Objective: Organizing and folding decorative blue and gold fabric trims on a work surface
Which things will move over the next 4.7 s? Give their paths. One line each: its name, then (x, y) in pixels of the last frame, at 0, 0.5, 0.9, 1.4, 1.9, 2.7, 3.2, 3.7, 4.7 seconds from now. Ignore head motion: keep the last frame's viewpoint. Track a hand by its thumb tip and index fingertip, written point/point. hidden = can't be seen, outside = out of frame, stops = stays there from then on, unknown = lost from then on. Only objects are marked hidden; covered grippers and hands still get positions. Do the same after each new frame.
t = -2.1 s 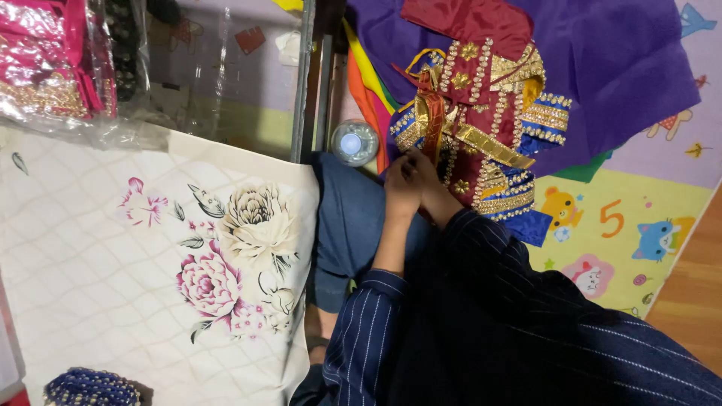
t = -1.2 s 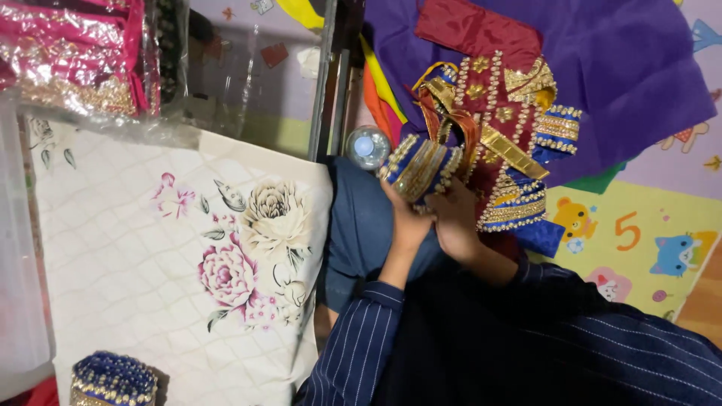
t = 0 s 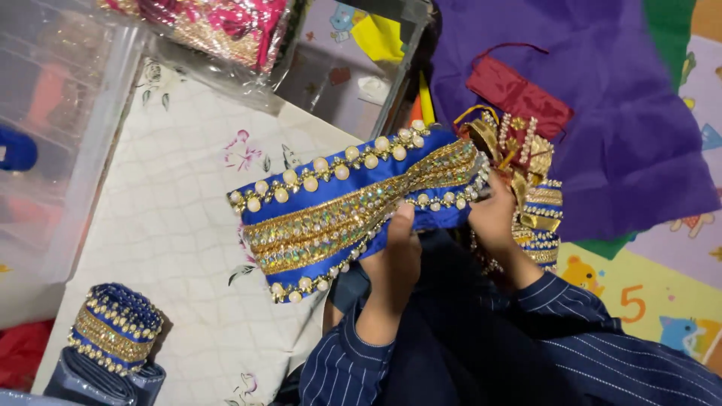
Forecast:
long blue and gold beaded fabric trim: (361, 206) (479, 216) (423, 185) (223, 169) (369, 148) (195, 198) (194, 199) (148, 237) (146, 315)
left hand: (413, 203)/(381, 190) (418, 234)/(423, 218) (407, 227)/(411, 196) (214, 267)/(212, 201) (344, 221)/(355, 201) (223, 193)/(255, 170) (145, 210)/(185, 191) (151, 244)/(133, 231) (137, 330)/(122, 291)
right hand: (450, 193)/(469, 176) (542, 197)/(566, 188) (450, 233)/(477, 161) (438, 222)/(426, 201) (528, 169)/(549, 165) outside/(172, 404) (197, 275)/(191, 272) (175, 318)/(152, 304) (199, 361)/(180, 314)

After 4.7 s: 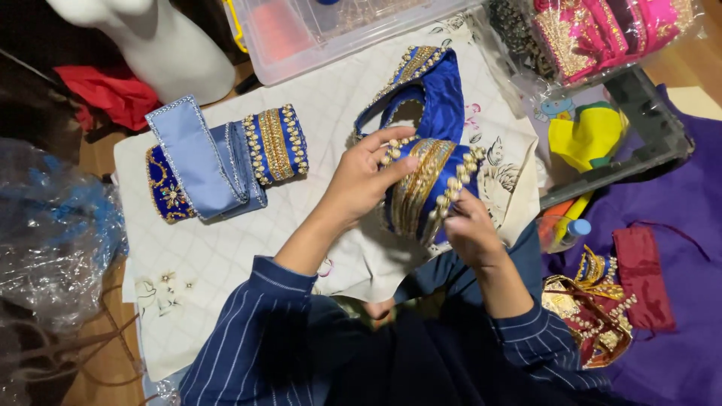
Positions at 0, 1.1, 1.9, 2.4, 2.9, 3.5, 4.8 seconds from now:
long blue and gold beaded fabric trim: (429, 164) (431, 188) (420, 181) (423, 192) (427, 191) (421, 191) (409, 185)
left hand: (422, 166)/(414, 135) (409, 225)/(416, 191) (395, 177)/(413, 182) (408, 187)/(424, 186) (421, 197)/(412, 178) (415, 180)/(400, 175) (413, 225)/(405, 210)
right hand: (436, 226)/(434, 187) (458, 203)/(453, 194) (453, 212)/(460, 226) (462, 194)/(446, 196) (467, 206)/(457, 215) (428, 208)/(420, 204) (476, 212)/(470, 200)

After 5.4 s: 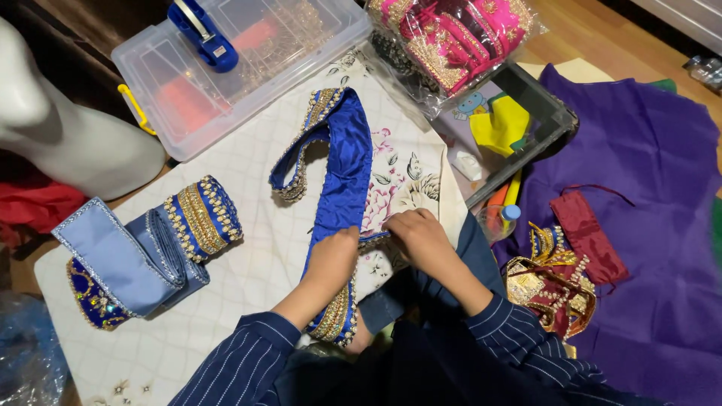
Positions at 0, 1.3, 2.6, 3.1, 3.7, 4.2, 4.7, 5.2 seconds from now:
long blue and gold beaded fabric trim: (341, 205) (312, 219) (308, 227) (307, 226) (305, 222) (324, 208) (329, 195) (321, 200)
left hand: (348, 250)/(351, 238) (363, 232)/(368, 224) (361, 228)/(368, 224) (368, 233)/(368, 221) (371, 231)/(368, 214) (362, 245)/(359, 224) (344, 228)/(352, 219) (352, 219)/(378, 197)
right hand: (400, 241)/(387, 226) (413, 254)/(398, 218) (407, 229)/(408, 204) (416, 210)/(426, 191) (423, 208)/(422, 199) (452, 199)/(441, 189) (419, 215)/(413, 219) (400, 231)/(389, 226)

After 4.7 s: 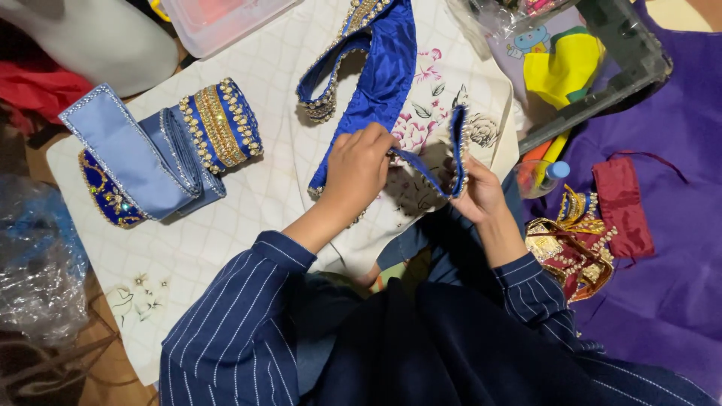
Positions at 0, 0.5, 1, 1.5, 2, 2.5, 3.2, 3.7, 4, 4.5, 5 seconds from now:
long blue and gold beaded fabric trim: (370, 118) (360, 123) (357, 133) (354, 141) (354, 142) (349, 142) (331, 129) stops
left hand: (383, 158)/(394, 149) (396, 149)/(433, 126) (393, 179)/(399, 158) (401, 173)/(400, 147) (398, 164)/(402, 157) (416, 153)/(419, 136) (384, 192)/(376, 183) (419, 180)/(424, 152) (410, 165)/(420, 155) (396, 159)/(397, 163) (389, 171)/(396, 162)
right hand: (466, 156)/(458, 159) (441, 171)/(428, 164) (462, 149)/(448, 137) (436, 166)/(442, 151) (437, 180)/(444, 165) (450, 170)/(454, 157) (449, 175)/(454, 166) (444, 178)/(449, 169) (438, 181)/(451, 142) (438, 172)/(436, 158) (428, 181)/(428, 149)

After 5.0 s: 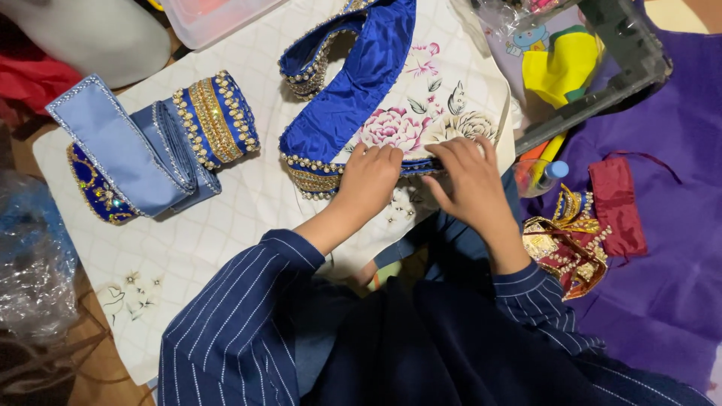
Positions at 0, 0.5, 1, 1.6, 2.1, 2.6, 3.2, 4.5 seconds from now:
long blue and gold beaded fabric trim: (331, 126) (331, 125) (331, 125) (330, 122) (330, 122) (329, 123) (331, 126) (346, 129)
left hand: (387, 169)/(395, 159) (400, 172)/(404, 160) (394, 175)/(401, 157) (380, 182)/(389, 162) (386, 182)/(399, 152) (387, 180)/(400, 164) (403, 183)/(408, 170) (422, 175)/(412, 182)
right hand: (427, 179)/(427, 147) (422, 173)/(421, 162) (453, 180)/(451, 156) (450, 182)/(447, 159) (444, 178)/(448, 166) (447, 185)/(449, 172) (433, 182)/(440, 170) (478, 184)/(480, 174)

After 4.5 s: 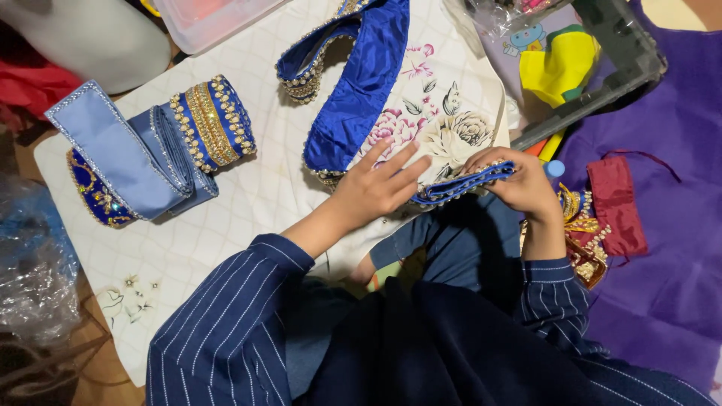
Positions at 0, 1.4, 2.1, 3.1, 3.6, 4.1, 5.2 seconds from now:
long blue and gold beaded fabric trim: (344, 130) (377, 126) (366, 121) (360, 123) (355, 113) (332, 105) (334, 121)
left hand: (419, 175)/(410, 182) (430, 175)/(406, 136) (384, 165)/(394, 156) (379, 171)/(385, 164) (366, 155)/(372, 150) (370, 132)/(377, 125) (395, 167)/(399, 154)
right hand: (476, 184)/(478, 173) (441, 169)/(425, 165) (442, 168)/(503, 122) (405, 186)/(397, 153) (414, 167)/(404, 160) (428, 161)/(417, 156) (451, 180)/(450, 142)

